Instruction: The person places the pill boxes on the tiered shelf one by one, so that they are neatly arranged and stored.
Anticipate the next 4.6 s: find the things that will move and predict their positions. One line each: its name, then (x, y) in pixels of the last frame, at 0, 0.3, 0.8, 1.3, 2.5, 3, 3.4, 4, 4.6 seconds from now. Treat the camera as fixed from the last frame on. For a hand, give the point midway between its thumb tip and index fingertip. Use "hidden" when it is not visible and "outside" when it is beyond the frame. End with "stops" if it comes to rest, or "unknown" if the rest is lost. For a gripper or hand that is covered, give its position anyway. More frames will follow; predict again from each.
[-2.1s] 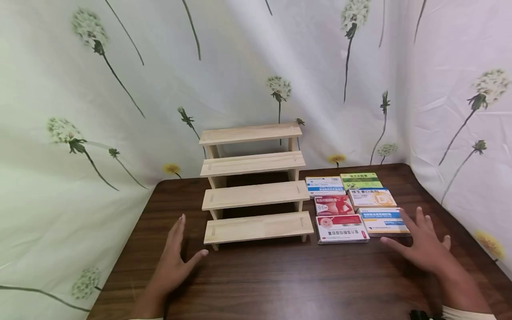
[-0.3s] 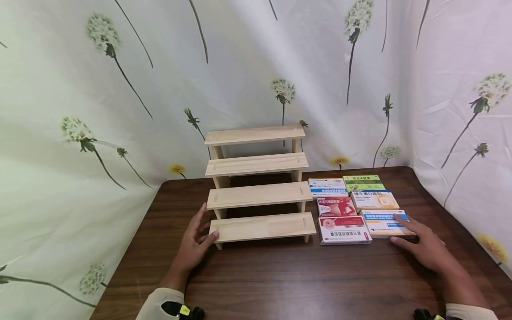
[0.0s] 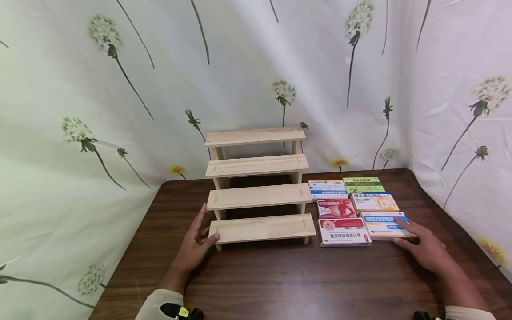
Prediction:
blue and white pill box with yellow stripe: (387, 225) (388, 225) (389, 227) (391, 226) (395, 212) (388, 188) (375, 173) (361, 149) (342, 131)
right hand: (384, 224) (386, 226) (389, 227) (393, 227) (397, 211) (390, 192) (378, 175) (362, 152) (342, 136)

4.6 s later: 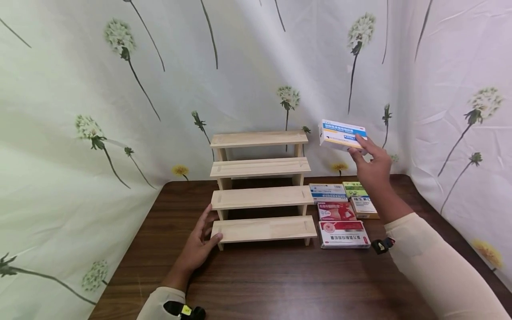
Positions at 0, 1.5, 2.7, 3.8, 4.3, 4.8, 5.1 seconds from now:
blue and white pill box with yellow stripe: (343, 135) (282, 125) (243, 133) (241, 136) stops
right hand: (343, 140) (282, 130) (240, 136) (239, 136) (244, 136) (254, 137) (266, 137)

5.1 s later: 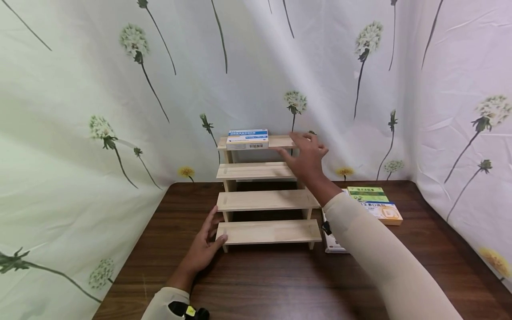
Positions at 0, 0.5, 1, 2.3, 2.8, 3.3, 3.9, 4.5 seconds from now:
right hand: (272, 140) (287, 145) (305, 155) (351, 181) (368, 187) (379, 195) (379, 203) (379, 210)

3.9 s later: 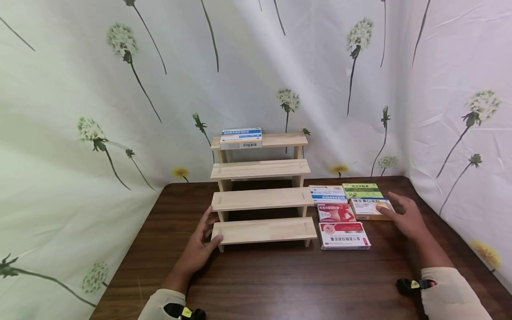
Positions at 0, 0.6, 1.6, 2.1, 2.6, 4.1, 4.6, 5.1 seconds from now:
orange and white pill box: (372, 208) (372, 208) (375, 210) (375, 211) (377, 210) (369, 179) (354, 162) (343, 146)
right hand: (374, 200) (374, 206) (374, 210) (376, 211) (378, 209) (370, 179) (355, 161) (345, 146)

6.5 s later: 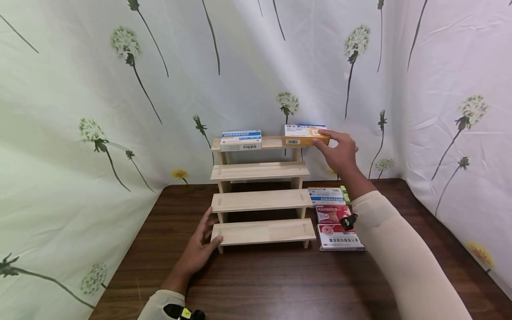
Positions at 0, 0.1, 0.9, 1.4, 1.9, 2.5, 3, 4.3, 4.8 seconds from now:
orange and white pill box: (306, 135) (303, 136) (289, 135) (285, 137) stops
right hand: (306, 135) (303, 134) (289, 135) (284, 137) (282, 138) (285, 136) (290, 135) (330, 150) (345, 159)

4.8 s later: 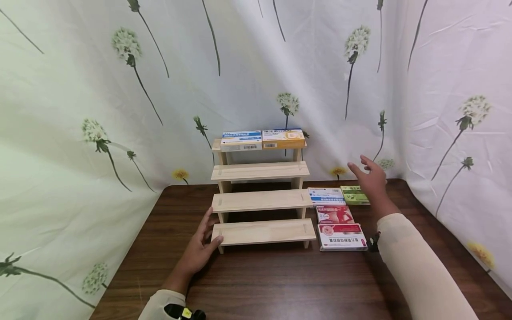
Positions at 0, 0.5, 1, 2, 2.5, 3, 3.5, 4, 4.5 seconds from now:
right hand: (345, 159) (352, 171) (356, 185) (355, 197) (356, 198) (359, 198) (360, 197) (362, 194) (363, 189)

